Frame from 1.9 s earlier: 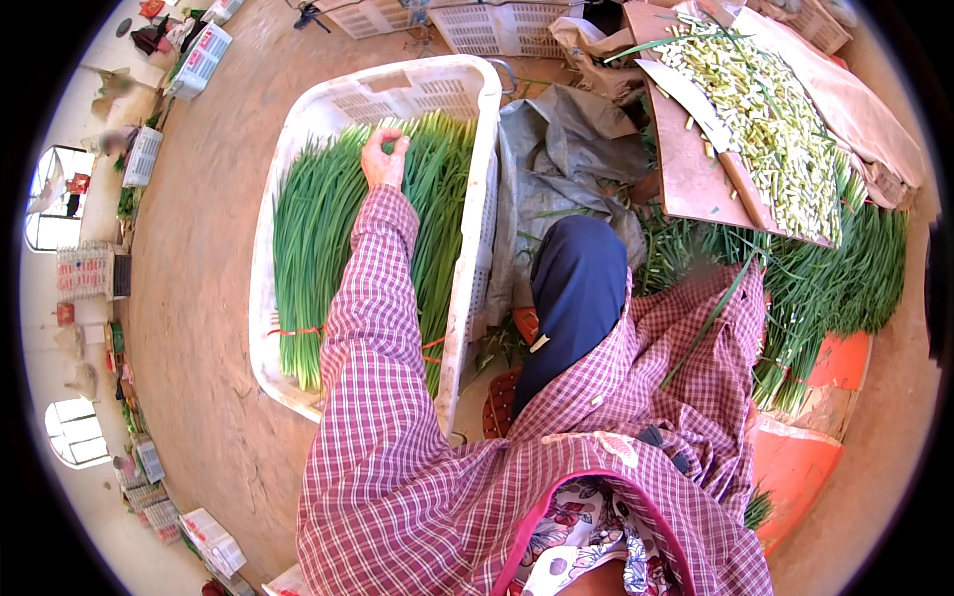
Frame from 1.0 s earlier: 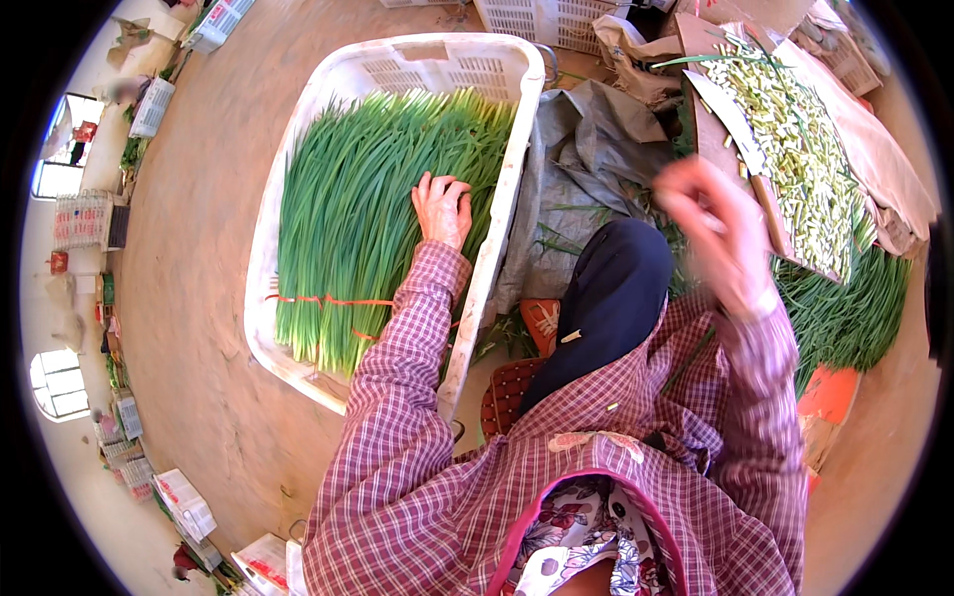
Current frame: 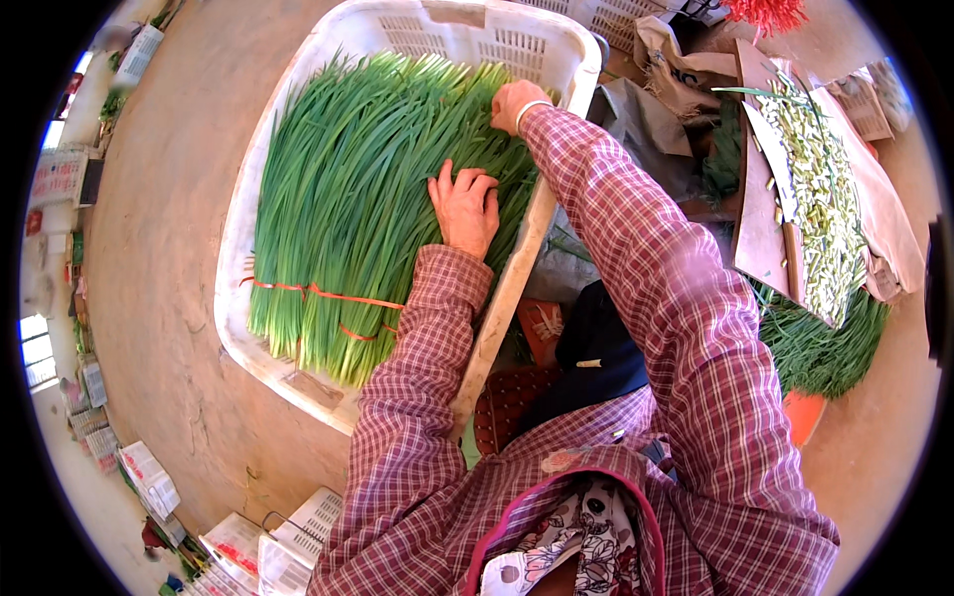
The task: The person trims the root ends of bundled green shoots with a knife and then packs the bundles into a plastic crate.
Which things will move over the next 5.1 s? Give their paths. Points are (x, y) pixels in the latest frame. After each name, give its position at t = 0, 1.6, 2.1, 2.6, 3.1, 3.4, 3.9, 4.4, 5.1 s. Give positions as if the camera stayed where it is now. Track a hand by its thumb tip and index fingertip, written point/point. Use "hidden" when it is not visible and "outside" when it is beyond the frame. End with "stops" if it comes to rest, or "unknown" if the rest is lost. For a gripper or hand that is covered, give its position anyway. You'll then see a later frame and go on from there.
bundle of green shoots tied with a red band: (766, 380) (766, 380) (766, 380) (766, 380) (766, 380) (766, 380) (759, 385) (802, 491) (820, 517)
right hand: (494, 120)/(497, 113) (504, 145)/(498, 131) (496, 107)/(506, 107) (645, 384)/(635, 366) (705, 431)/(716, 435) (695, 405)/(719, 410) (692, 397)/(717, 390) (715, 482)/(717, 470) (744, 515)/(741, 497)

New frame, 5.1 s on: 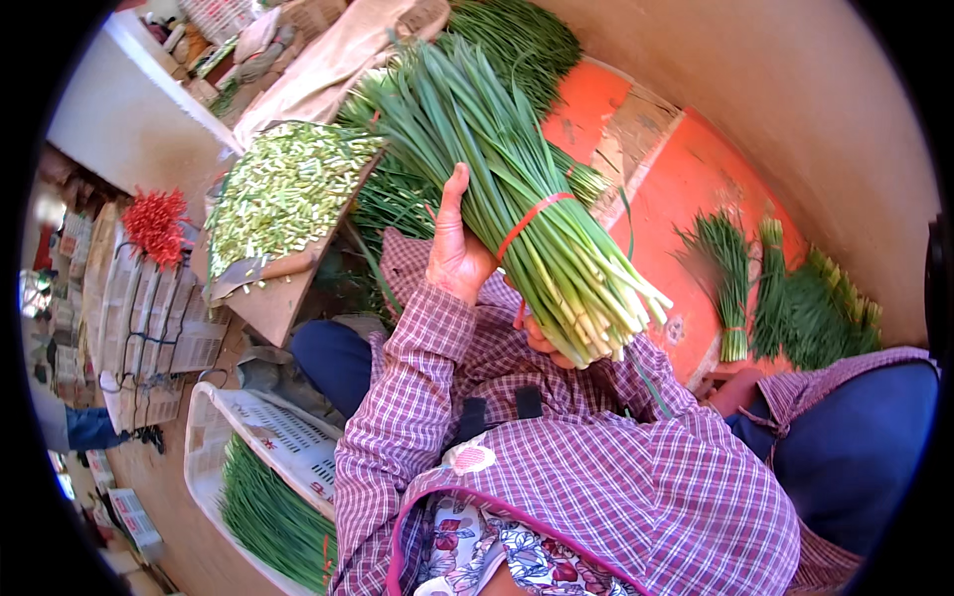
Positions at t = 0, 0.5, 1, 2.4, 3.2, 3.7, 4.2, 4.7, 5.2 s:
bundle of green shoots tied with a red band: (499, 186) (221, 234) (247, 385) (289, 395) (284, 400) (268, 411) (279, 406) (335, 376) (330, 360)
left hand: (450, 167)/(487, 162) (248, 294)/(218, 263) (278, 444)/(261, 431) (318, 462)/(301, 449) (322, 470)/(303, 456) (328, 463)/(312, 450) (341, 447)/(322, 435) (355, 411)/(331, 404) (349, 406)/(329, 398)
right hand: (568, 277)/(514, 304) (319, 276)/(309, 214) (295, 359)/(287, 341) (283, 356)/(256, 343) (241, 314)/(236, 302) (243, 323)/(230, 306) (258, 326)/(253, 316) (319, 251)/(313, 246) (320, 216)/(316, 214)

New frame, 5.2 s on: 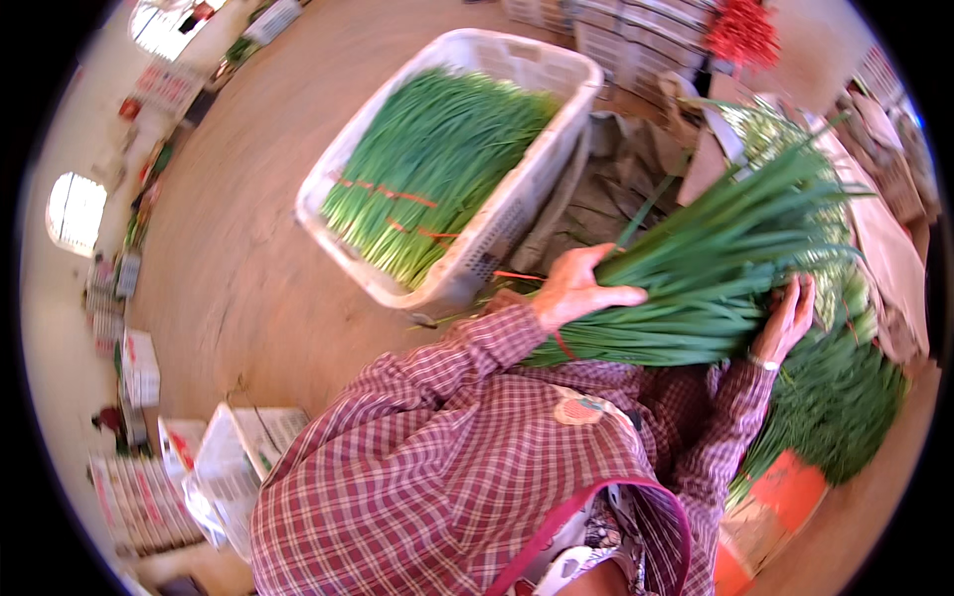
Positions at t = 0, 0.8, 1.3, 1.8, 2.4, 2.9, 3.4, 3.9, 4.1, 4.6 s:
bundle of green shoots tied with a red band: (686, 283) (646, 254) (681, 281) (693, 297) (694, 292) (691, 293) (683, 287) (686, 282) (678, 278) (637, 209)
left hand: (636, 297)/(631, 262) (583, 255)/(581, 243) (618, 296)/(616, 270) (623, 312)/(616, 287) (622, 308)/(614, 282) (621, 310)/(615, 283) (614, 298)/(615, 273) (618, 299)/(619, 273) (611, 286)/(611, 262) (565, 196)/(565, 180)
right hand: (796, 274)/(793, 265) (678, 291)/(688, 277) (797, 299)/(807, 293) (846, 280)/(838, 265) (893, 294)/(882, 270) (846, 240)/(829, 244) (891, 299)/(876, 267) (783, 285)/(779, 282) (844, 300)/(841, 294) (702, 270)/(715, 259)

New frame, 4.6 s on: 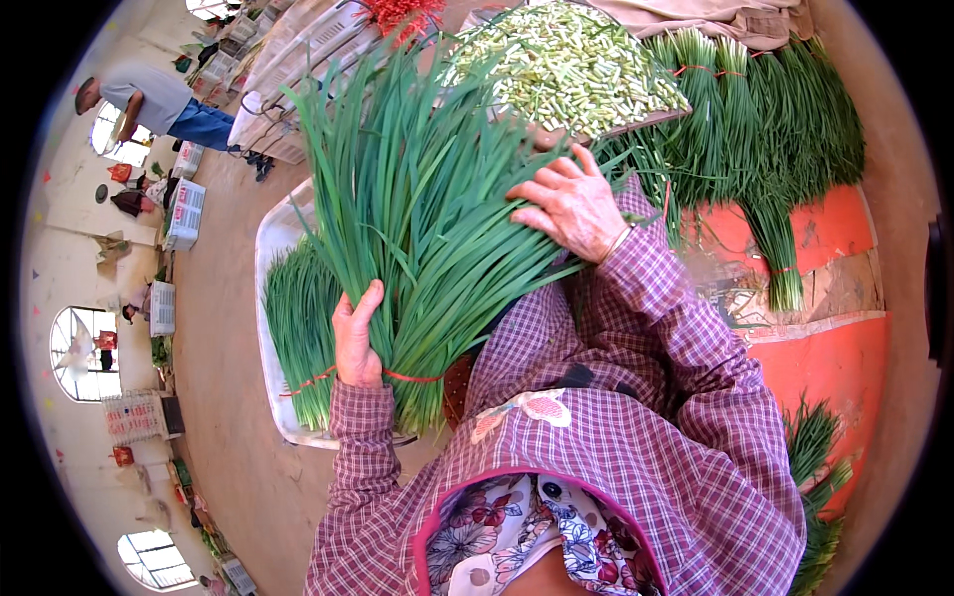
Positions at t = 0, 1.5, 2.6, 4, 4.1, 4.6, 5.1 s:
bundle of green shoots tied with a red band: (425, 238) (468, 207) (510, 254) (481, 257) stops
left hand: (375, 285)/(373, 270) (416, 259)/(413, 227) (484, 312)/(467, 288) (443, 301)/(434, 280) (444, 300)/(435, 279) (457, 301)/(443, 277) (459, 300)/(444, 278)
right hand: (516, 217)/(522, 195) (517, 202)/(515, 182) (558, 193)/(559, 173) (562, 226)/(563, 205) (593, 194)/(593, 175) (494, 242)/(508, 221) (491, 243)/(498, 248)

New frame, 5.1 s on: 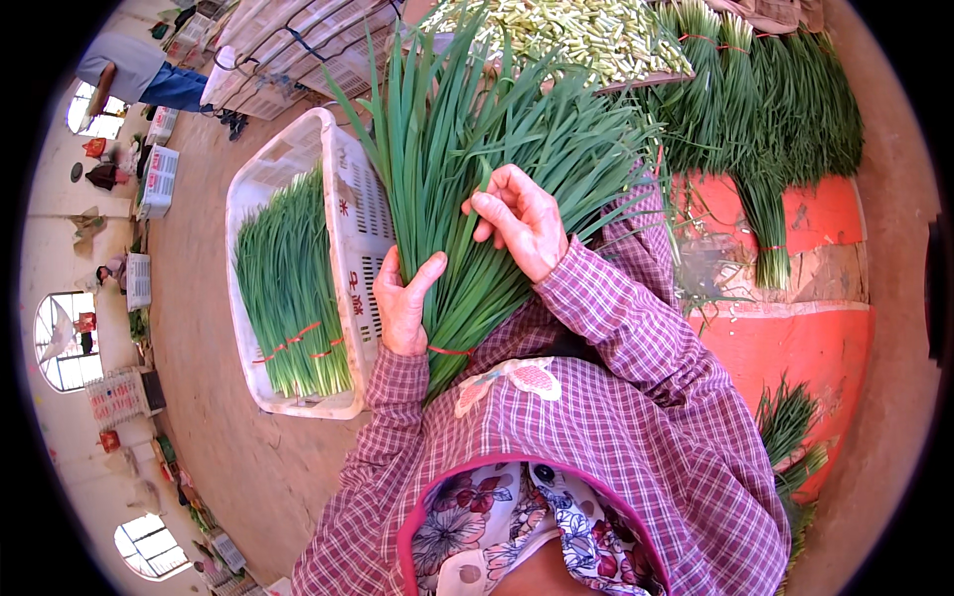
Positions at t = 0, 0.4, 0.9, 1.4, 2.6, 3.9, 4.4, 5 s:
right hand: (476, 196)/(483, 201) (700, 90)/(676, 72) (473, 183)/(475, 160) (621, 55)/(623, 50) (525, 138)/(538, 127) (572, 169)/(570, 154) (582, 146)/(587, 139) (572, 158)/(582, 148)

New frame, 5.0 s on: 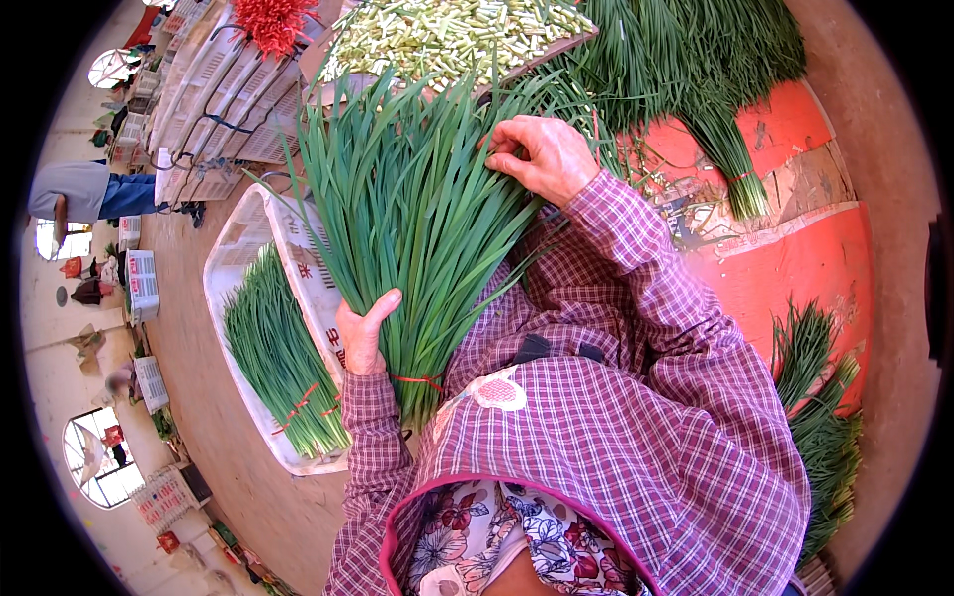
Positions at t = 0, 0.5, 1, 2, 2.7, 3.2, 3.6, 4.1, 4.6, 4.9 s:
left hand: (394, 294)/(379, 273) (392, 292)/(378, 272) (394, 292)/(378, 272) (402, 294)/(380, 272) (392, 290)/(377, 268) (394, 289)/(376, 266) (395, 292)/(378, 269) (396, 305)/(372, 278) (390, 311)/(364, 283) (390, 312)/(364, 285)
right hand: (492, 162)/(501, 148) (495, 167)/(502, 153) (517, 127)/(513, 126) (475, 139)/(481, 130) (529, 230)/(539, 214) (572, 154)/(567, 148) (523, 160)/(530, 147) (532, 103)/(533, 94) (507, 125)/(513, 114) (503, 132)/(511, 127)

